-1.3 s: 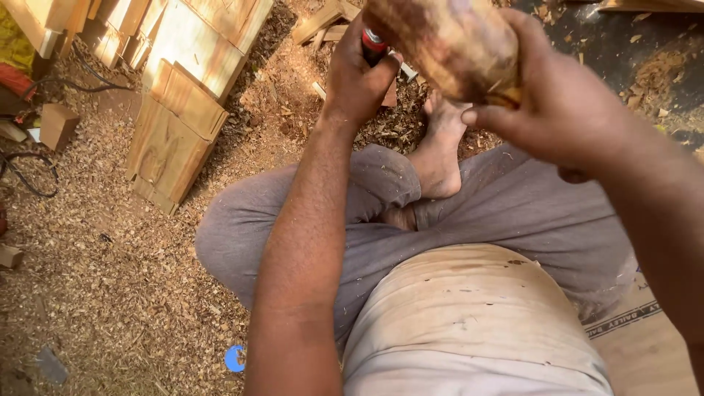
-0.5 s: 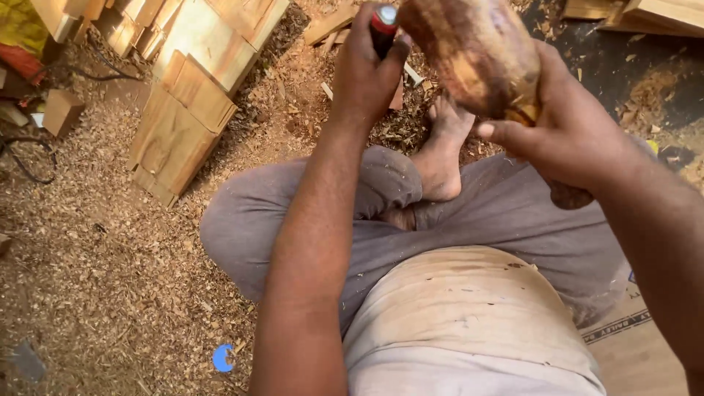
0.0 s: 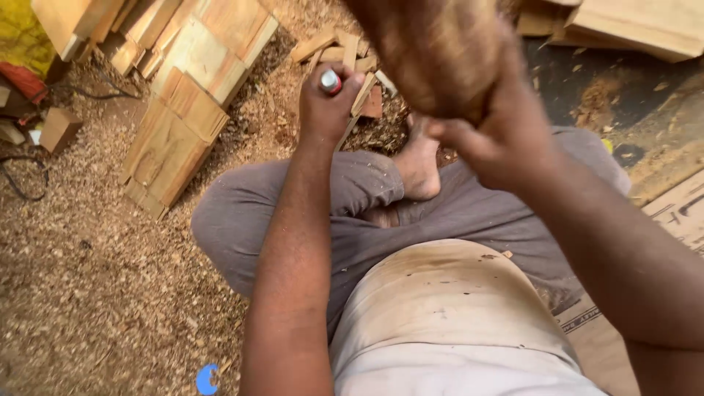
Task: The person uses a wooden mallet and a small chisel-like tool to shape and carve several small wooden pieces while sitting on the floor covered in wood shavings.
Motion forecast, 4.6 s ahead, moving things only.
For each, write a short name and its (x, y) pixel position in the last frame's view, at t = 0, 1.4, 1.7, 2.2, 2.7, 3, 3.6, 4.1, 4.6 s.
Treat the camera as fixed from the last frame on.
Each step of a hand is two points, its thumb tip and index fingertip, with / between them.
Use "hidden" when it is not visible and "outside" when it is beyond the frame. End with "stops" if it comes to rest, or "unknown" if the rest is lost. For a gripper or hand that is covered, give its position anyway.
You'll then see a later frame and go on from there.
wooden mallet: (440, 55) (527, 117) (522, 118) (514, 131) (520, 147) (536, 155) (557, 148) (441, 38) (432, 48)
chisel with red and black handle: (331, 82) (312, 115) (316, 116) (318, 103) (315, 84) (347, 36) (378, 43) (378, 43) (367, 39)
left hand: (359, 78)/(351, 80) (332, 127)/(331, 114) (330, 121)/(332, 113) (316, 122)/(315, 113) (324, 78)/(316, 67) (354, 41)/(353, 27) (388, 55)/(379, 19) (388, 59)/(388, 32) (378, 48)/(376, 26)
right hand: (429, 124)/(486, 21) (519, 153)/(532, 140) (515, 151)/(530, 139) (508, 168)/(514, 151) (514, 191)/(529, 189) (528, 200)/(539, 201) (528, 173)/(534, 178) (434, 98)/(476, 35) (430, 103)/(462, 49)

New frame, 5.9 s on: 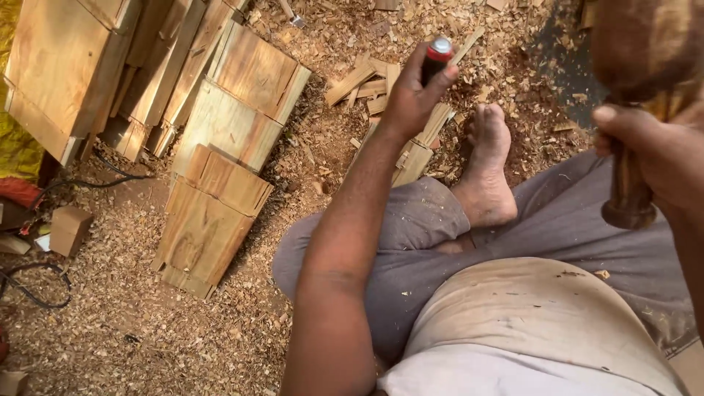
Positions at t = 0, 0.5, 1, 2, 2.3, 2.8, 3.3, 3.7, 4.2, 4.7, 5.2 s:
wooden mallet: (649, 66) (507, 71) (666, 80) (696, 103) (511, 69) (674, 64) (517, 56) (505, 62) (600, 52) (523, 68) (558, 111)
chisel with red and black handle: (436, 62) (442, 79) (456, 64) (437, 66) (443, 74) (427, 52) (431, 58) (420, 60) (413, 52) (377, 60) (360, 98)
left hand: (453, 69)/(448, 48) (462, 90)/(456, 62) (473, 77)/(464, 48) (457, 77)/(446, 47) (464, 89)/(457, 49) (447, 67)/(435, 32) (447, 77)/(442, 39) (440, 73)/(429, 27) (434, 66)/(423, 33) (395, 73)/(379, 43) (391, 85)/(377, 94)
right hand: (605, 108)/(619, 86) (532, 113)/(564, 78) (619, 140)/(645, 119) (610, 143)/(666, 90) (527, 139)/(556, 77) (623, 99)/(632, 75) (529, 131)/(584, 29) (522, 138)/(563, 36) (556, 91)/(613, 17) (520, 134)/(555, 45) (546, 197)/(588, 113)

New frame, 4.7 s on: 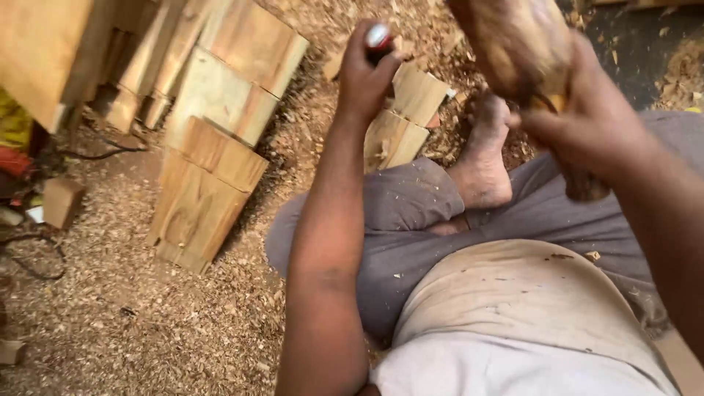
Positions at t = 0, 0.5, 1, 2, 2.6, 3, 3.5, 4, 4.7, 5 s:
wooden mallet: (523, 55) (555, 100) (430, 103) (618, 109) (623, 102) (471, 127) (643, 155) (651, 149) (618, 142) (523, 63)
chisel with red and black handle: (378, 44) (359, 81) (357, 80) (380, 104) (381, 104) (362, 92) (334, 75) (321, 42) (407, 94) (473, 105)
left hand: (396, 58)/(382, 27) (390, 69)/(377, 78) (379, 68)/(393, 67) (412, 108)/(411, 88) (415, 104)/(412, 85) (438, 117)/(439, 105) (364, 59)/(352, 41) (353, 23)/(340, 8) (423, 95)/(403, 56) (489, 102)/(481, 95)
right hand: (515, 123)/(556, 33) (537, 186)/(584, 103) (467, 160)/(480, 67) (534, 193)/(567, 151) (558, 198)/(588, 140) (497, 187)/(518, 142) (627, 219)/(644, 203) (627, 212)/(642, 230) (596, 211)/(593, 222) (505, 159)/(491, 140)

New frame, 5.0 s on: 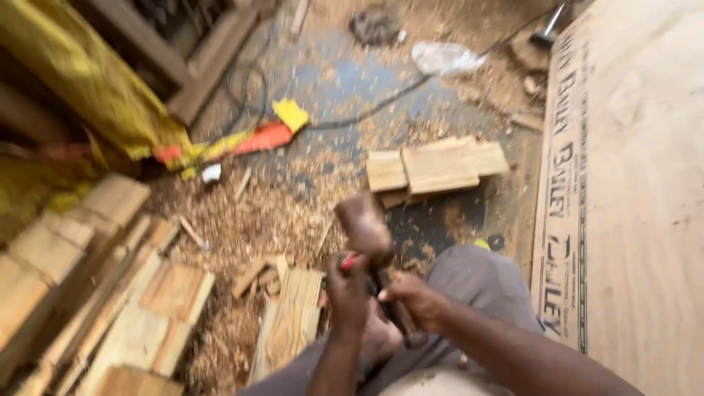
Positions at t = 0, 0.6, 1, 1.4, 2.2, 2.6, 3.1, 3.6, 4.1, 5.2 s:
wooden mallet: (368, 233) (436, 222) (430, 225) (423, 254) (427, 246) (427, 244) (432, 237) (436, 226) (441, 236) (425, 233)
chisel with red and black handle: (352, 265) (430, 256) (427, 262) (425, 290) (423, 280) (423, 278) (432, 272) (434, 257) (439, 264) (430, 273)
wooden board with tenon ends: (288, 324) (284, 280) (302, 272) (277, 309) (333, 237) (334, 260) (287, 288) (318, 309) (329, 355) (323, 239)
left hand: (360, 261)/(356, 257) (340, 261)/(316, 242) (334, 258)/(296, 236) (274, 279)/(226, 253) (278, 279)/(268, 258) (285, 315)/(270, 296) (222, 383)/(209, 368) (399, 255)/(383, 242) (253, 216)/(234, 204) (291, 248)/(269, 249)
right hand: (383, 296)/(374, 285) (451, 265)/(448, 258) (445, 267)/(443, 263) (447, 294)/(444, 293) (444, 281)/(441, 284) (444, 277)/(441, 281) (454, 271)/(450, 276) (456, 256)/(454, 261) (459, 264)/(458, 272) (454, 276)/(450, 276)

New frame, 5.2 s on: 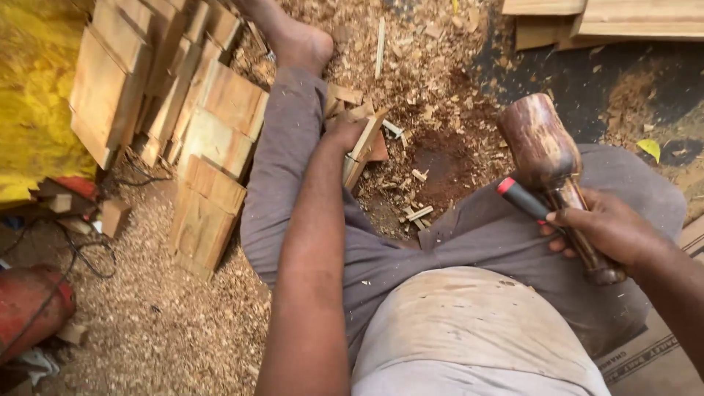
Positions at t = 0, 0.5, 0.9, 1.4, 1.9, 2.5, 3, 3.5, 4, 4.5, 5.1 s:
wooden mallet: (544, 148) (550, 147) (556, 142) (563, 151) (559, 152) (570, 157) (540, 165) (547, 161) (539, 160) (542, 161) (535, 158)
chisel with red and black handle: (525, 200) (531, 199) (534, 189) (539, 196) (536, 197) (548, 203) (522, 210) (525, 205) (520, 202) stops
wooden board with tenon ends: (363, 152) (363, 152) (410, 191) (402, 214) (380, 205) (397, 189) (390, 189) (394, 175) (385, 171) (391, 196) (374, 159)
flat reddish block: (375, 146) (400, 157) (363, 238) stops
flat wooden offcut strip: (354, 114) (399, 119) (407, 129) stops
left hand: (368, 118)/(345, 112) (403, 147)/(373, 114) (401, 183)/(384, 145) (406, 173)/(391, 148) (402, 150)/(397, 161) (406, 146)/(405, 147) (403, 157)/(386, 148) (403, 153)/(401, 153) (385, 130)/(379, 133) (405, 169)/(407, 162) (374, 136)/(374, 144)
right hand: (557, 216)/(550, 212) (562, 213)/(555, 209) (569, 205)/(559, 202) (570, 213)/(566, 208) (567, 212)/(564, 209) (576, 219)/(575, 217) (555, 223)/(549, 216) (555, 221)/(551, 218) (548, 216)/(546, 215) stops

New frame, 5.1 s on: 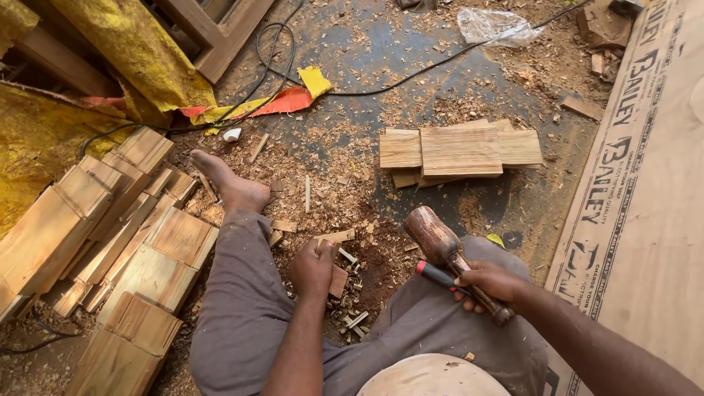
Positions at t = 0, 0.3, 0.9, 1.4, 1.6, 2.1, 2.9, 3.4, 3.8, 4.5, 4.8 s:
wooden mallet: (437, 240) (439, 237) (444, 239) (443, 240) (446, 237) (448, 235) (451, 240) (453, 237) (454, 236) (454, 234) (453, 229)
chisel with red and black handle: (438, 276) (441, 275) (442, 272) (441, 271) (442, 269) (445, 267) (446, 270) (449, 268) (449, 267) (450, 265) (448, 260)
wooden board with tenon ends: (323, 255) (322, 278) (336, 261) (336, 265) (333, 262) (331, 273) (334, 276) (337, 274) (338, 273) (340, 271) (345, 250)
short wooden offcut: (321, 246) (307, 229) (378, 204) stops
left hand: (320, 240)/(320, 247) (315, 240)/(293, 223) (325, 249)/(324, 252) (345, 270)/(315, 246) (334, 267)/(323, 258) (332, 270)/(323, 268) (333, 268)/(322, 264) (337, 266)/(328, 266) (337, 266)/(329, 267) (349, 272)/(333, 256) (345, 268)/(339, 254)
right hand: (460, 280)/(459, 282) (462, 278)/(462, 279) (465, 276)/(465, 279) (463, 274)/(462, 277) (463, 277)/(461, 278) (465, 272)/(465, 273) (469, 277)/(466, 282) (469, 272)/(469, 277) (471, 271)/(470, 276) (472, 269)/(469, 270) (470, 265)/(467, 269)

